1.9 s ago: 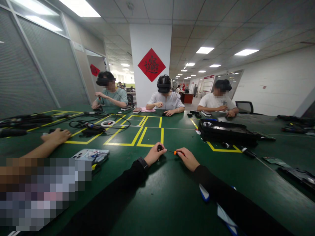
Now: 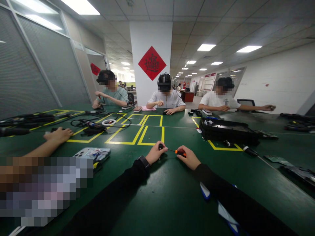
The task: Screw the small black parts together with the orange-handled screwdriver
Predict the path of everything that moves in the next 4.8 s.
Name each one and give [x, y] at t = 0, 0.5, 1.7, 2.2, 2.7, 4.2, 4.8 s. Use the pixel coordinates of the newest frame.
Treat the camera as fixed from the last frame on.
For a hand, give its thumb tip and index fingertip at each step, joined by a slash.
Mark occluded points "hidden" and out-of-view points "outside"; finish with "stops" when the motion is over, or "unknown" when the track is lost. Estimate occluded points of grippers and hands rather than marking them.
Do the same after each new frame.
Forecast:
orange-handled screwdriver: [178, 152] [178, 153] [177, 153] [179, 152] [179, 155] [184, 159] [184, 159]
small black part: [161, 147] [161, 147] [161, 147] [161, 147] [162, 149] [197, 141] [247, 155]
left hand: [167, 148]/[165, 147] [167, 148]/[165, 147] [167, 149]/[165, 147] [166, 150]/[165, 147] [165, 155]/[166, 147] [167, 152]/[166, 143] [168, 155]/[167, 155]
right hand: [178, 155]/[177, 152] [178, 156]/[178, 153] [179, 152]/[177, 154] [180, 155]/[179, 153] [181, 157]/[180, 154] [197, 146]/[200, 134] [244, 156]/[247, 151]

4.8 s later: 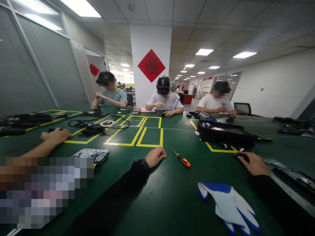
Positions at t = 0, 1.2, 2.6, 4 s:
left hand: [167, 156]/[165, 156] [179, 156]/[181, 150] unknown
right hand: [240, 157]/[242, 153] [182, 157]/[178, 158] unknown

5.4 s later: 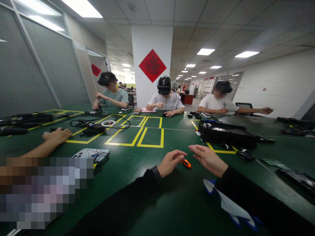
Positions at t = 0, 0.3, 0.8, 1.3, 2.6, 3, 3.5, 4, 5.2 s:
small black part: [245, 156] [245, 156] [245, 156] hidden [240, 155] [241, 156] [232, 154] [184, 156] [148, 152]
small black part with white end: [249, 153] [249, 153] [249, 153] [249, 153] [249, 153] [249, 153] [249, 153] [249, 153] [215, 142]
left hand: [183, 156]/[186, 155] [180, 151]/[182, 155] [177, 155]/[176, 154] [168, 158]/[162, 148] [167, 158]/[163, 148] [167, 158]/[163, 149] [168, 157]/[166, 149] [180, 147]/[183, 153] [153, 144]/[152, 147]
right hand: [194, 148]/[190, 148] [182, 150]/[179, 151] [201, 150]/[198, 148] [245, 153]/[245, 151] [238, 156]/[241, 155] [239, 157]/[240, 154] [229, 156]/[230, 148] [183, 159]/[183, 150] [213, 147]/[210, 140]

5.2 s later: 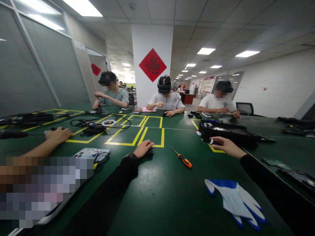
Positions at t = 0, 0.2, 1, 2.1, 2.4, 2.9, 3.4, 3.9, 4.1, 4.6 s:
orange-handled screwdriver: [184, 160] [184, 160] [181, 157] stops
small black part with white end: [216, 142] [186, 152] [167, 154] [164, 148] stops
left hand: [154, 143]/[152, 147] [153, 141]/[153, 143] [168, 147]/[171, 150] [167, 150]/[167, 142] [167, 149]/[168, 145] [168, 151]/[168, 148] stops
right hand: [214, 147]/[211, 140] [187, 159]/[181, 149] [179, 159]/[178, 153] [181, 156]/[180, 157] [181, 157]/[182, 156] [180, 158]/[180, 156] stops

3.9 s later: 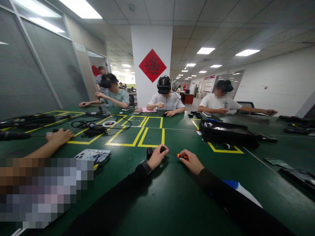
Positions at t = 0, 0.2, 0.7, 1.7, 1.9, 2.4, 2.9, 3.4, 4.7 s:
left hand: [168, 150]/[168, 150] [168, 150]/[168, 150] [168, 150]/[167, 149] [168, 150]/[167, 149] [168, 150]/[167, 149] [168, 151]/[167, 149] [167, 150]/[166, 148] [168, 150]/[167, 149] [162, 145]/[166, 150]

